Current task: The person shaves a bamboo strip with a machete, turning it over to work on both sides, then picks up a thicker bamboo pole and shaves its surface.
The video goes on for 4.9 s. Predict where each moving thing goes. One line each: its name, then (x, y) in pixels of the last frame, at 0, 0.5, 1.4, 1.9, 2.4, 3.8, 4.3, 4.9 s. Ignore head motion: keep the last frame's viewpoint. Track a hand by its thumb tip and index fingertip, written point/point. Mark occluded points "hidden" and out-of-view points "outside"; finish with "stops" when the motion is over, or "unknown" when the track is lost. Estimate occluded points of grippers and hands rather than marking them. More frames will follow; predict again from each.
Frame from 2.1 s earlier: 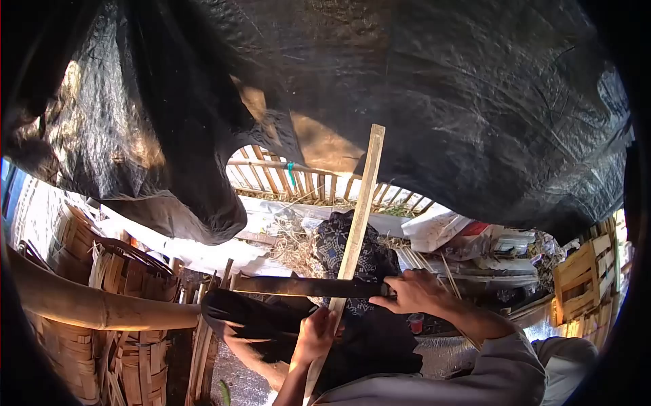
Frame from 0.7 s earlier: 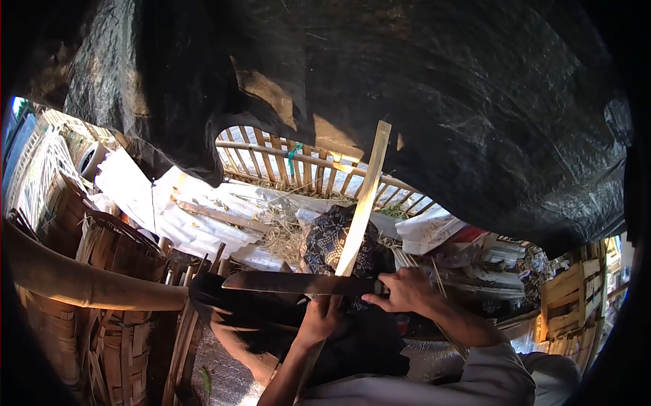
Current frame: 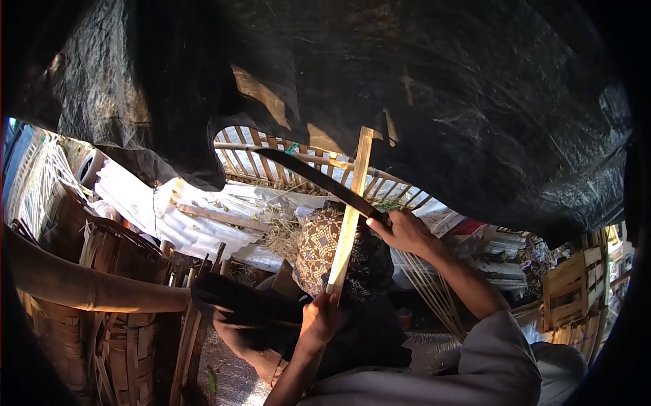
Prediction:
flat bamboo strip: (344, 252) (346, 249) (347, 255) (347, 257) (348, 256) (357, 228) (355, 236) (357, 238)
dark-bladed machete: (328, 184) (310, 248) (325, 264) (325, 274) (340, 251) (335, 196) (335, 203) (333, 195)
left hand: (336, 297)/(333, 303) (336, 291)/(334, 301) (341, 295)/(341, 303) (341, 296)/(341, 303) (338, 279)/(345, 289) (349, 250)/(351, 275) (347, 258)/(347, 279) (349, 274)/(346, 274)
right hand: (369, 225)/(388, 226) (365, 291)/(377, 286) (369, 303)/(391, 283) (369, 302)/(387, 286) (376, 297)/(382, 304) (376, 228)/(390, 222) stops

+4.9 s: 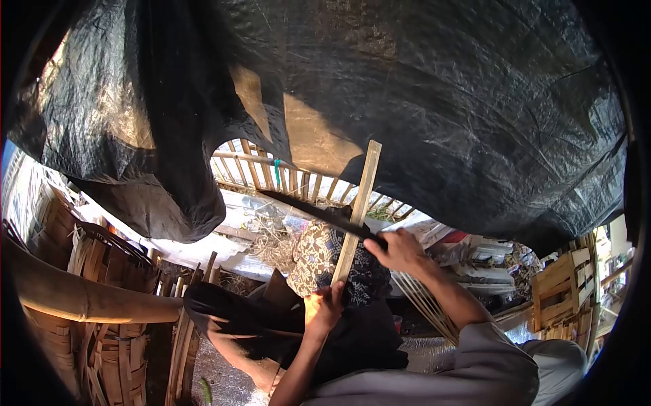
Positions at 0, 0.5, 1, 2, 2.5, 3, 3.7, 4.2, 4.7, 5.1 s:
flat bamboo strip: (347, 256) (345, 263) (343, 268) (333, 283) (328, 282) (344, 258) (353, 255) (353, 243) (346, 249) (344, 255)
dark-bladed machete: (323, 215) (319, 246) (312, 256) (318, 264) (349, 256) (370, 250) (385, 257) (326, 275) (315, 278) (308, 280)
left hand: (340, 290)/(337, 290) (337, 290)/(336, 307) (335, 294)/(334, 310) (327, 317)/(324, 328) (318, 323)/(314, 333) (352, 284)/(334, 276) (329, 338)/(317, 336) (339, 304)/(336, 306) (332, 317)/(328, 324) (330, 329)/(326, 338)
right hand: (366, 245)/(378, 242) (360, 269)/(373, 261) (358, 276)/(372, 264) (361, 273)/(377, 256) (367, 256)/(376, 263) (385, 284)/(377, 306) (396, 293)/(386, 314) (370, 302)/(385, 289) (366, 284)/(381, 272) (358, 293)/(373, 282)

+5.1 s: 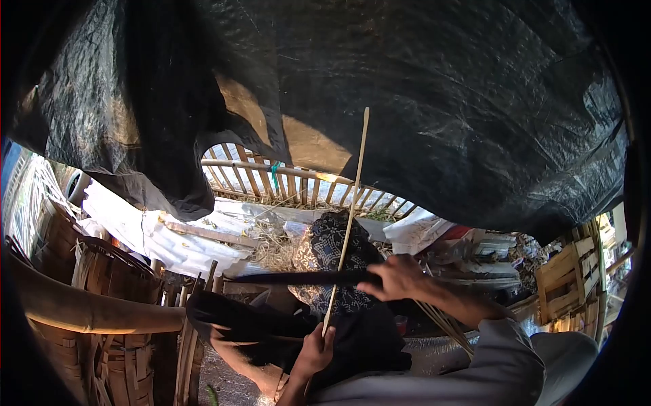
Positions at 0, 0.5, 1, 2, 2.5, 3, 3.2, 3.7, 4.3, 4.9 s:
flat bamboo strip: (344, 251) (340, 260) (336, 266) (332, 283) (331, 284) (333, 277) (349, 278) (378, 295) (382, 310) (355, 250)
dark-bladed machete: (308, 278) (305, 254) (302, 273) (308, 233) (334, 200) (309, 277) (320, 269) (365, 265) (361, 299) (339, 251)
left hand: (334, 328)/(329, 338) (333, 332)/(328, 340) (331, 328)/(326, 336) (326, 351)/(319, 354) (324, 364)/(316, 365) (330, 299)/(332, 299) (340, 300)/(356, 304) (374, 332)/(366, 322) (375, 335)/(376, 328) (359, 270)/(358, 274)
right hand: (360, 289)/(375, 277) (359, 273)/(376, 266) (353, 280)/(366, 258) (362, 262)/(383, 260) (374, 239)/(391, 236) (357, 297)/(375, 279) (364, 297)/(386, 284) (389, 312)/(407, 296) (397, 336)/(414, 322) (394, 271)/(413, 251)

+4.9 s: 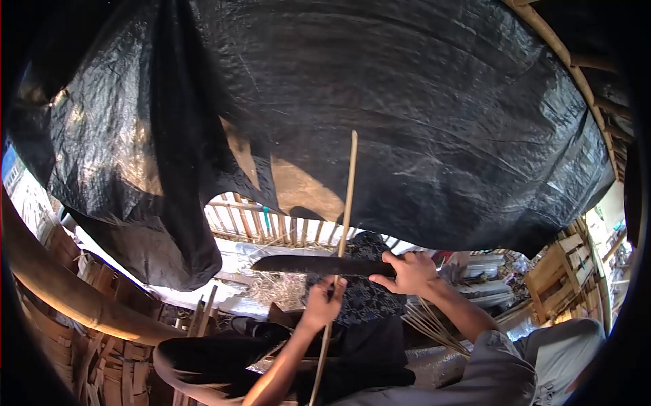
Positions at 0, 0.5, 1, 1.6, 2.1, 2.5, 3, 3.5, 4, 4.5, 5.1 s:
flat bamboo strip: (339, 266) (344, 277) (347, 272) (348, 270) (349, 270) (352, 266) (280, 239) (274, 245) (252, 236) (267, 245) (251, 227)
dark-bladed machete: (325, 266) (329, 228) (321, 276) (344, 229) (355, 197) (374, 177) (362, 153) (230, 213) (242, 195) (260, 218) (245, 199)
left hand: (344, 282)/(343, 287) (348, 306)/(341, 293) (348, 310)/(346, 301) (349, 311)/(343, 297) (346, 319)/(340, 301) (349, 326)/(345, 309) (290, 271)/(287, 266) (280, 243)/(286, 244) (255, 239)/(250, 213) (278, 245)/(271, 230) (264, 227)/(260, 224)
right hand: (373, 280)/(389, 263) (367, 252)/(378, 238) (369, 286)/(377, 270) (374, 244)/(386, 246) (383, 226)/(395, 240) (395, 195)/(406, 223) (383, 171)/(382, 204) (283, 234)/(284, 227) (285, 214)/(297, 220) (298, 224)/(313, 228) (290, 213)/(300, 223)

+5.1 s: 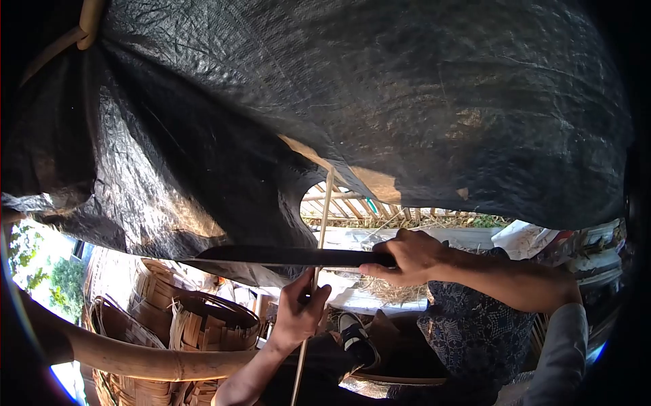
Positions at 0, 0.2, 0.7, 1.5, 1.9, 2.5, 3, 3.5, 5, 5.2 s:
flat bamboo strip: (312, 292) (313, 289) (308, 295) (322, 302) (295, 294) (313, 295) (316, 298) (326, 302) (326, 320) (322, 320)
dark-bladed machete: (300, 257) (300, 268) (311, 233) (340, 231) (405, 207) (283, 228) (289, 303) (291, 325) (304, 226) (305, 260)
left hand: (329, 291)/(327, 283) (326, 290)/(324, 290) (323, 286)/(316, 269) (336, 304)/(324, 270) (309, 294)/(305, 280) (313, 290)/(328, 288) (321, 302)/(326, 284) (334, 310)/(333, 283) (330, 289)/(330, 303) (325, 294)/(328, 307)
right hand: (362, 272)/(385, 264) (361, 278)/(384, 261) (371, 256)/(399, 259) (389, 240)/(409, 225) (389, 210)/(417, 227) (342, 269)/(357, 250) (344, 305)/(360, 271) (344, 319)/(366, 286) (362, 256)/(382, 261) (354, 267)/(374, 251)

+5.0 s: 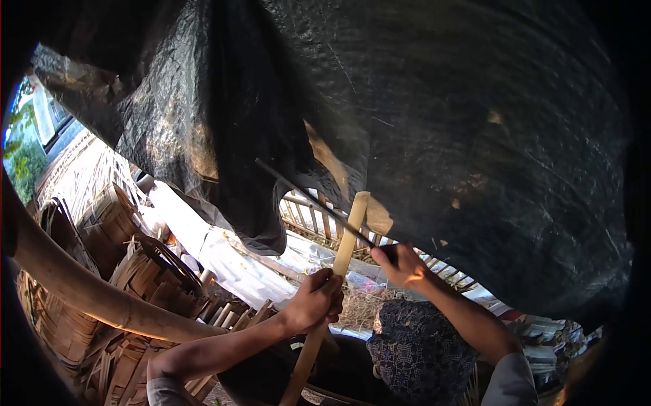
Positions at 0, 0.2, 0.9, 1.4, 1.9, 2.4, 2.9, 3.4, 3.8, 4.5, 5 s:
flat bamboo strip: (328, 302) (325, 300) (319, 318) (327, 297) (350, 321) (353, 376) (396, 378) (375, 366) (379, 349) (386, 341) (386, 344)
dark-bladed machete: (328, 212) (316, 243) (365, 205) (399, 177) (465, 171) (502, 315) (472, 344) (367, 345) (339, 357) (372, 306) (364, 321)
left hand: (341, 273)/(337, 286) (339, 275)/(336, 290) (336, 283)/(337, 294) (350, 281)/(342, 277) (344, 324)/(347, 301) outside outside (353, 386)/(364, 395) (368, 384)/(363, 385) (365, 382)/(362, 374) (364, 383)/(362, 377)
right hand: (372, 255)/(383, 266) (366, 261)/(379, 256) (385, 218)/(395, 231) (414, 197)/(402, 232) (481, 196)/(453, 239) (496, 366)/(470, 379) (466, 391)/(449, 403) (401, 380)/(419, 370) (388, 384)/(407, 363) (412, 342)/(425, 334) (405, 347)/(423, 336)

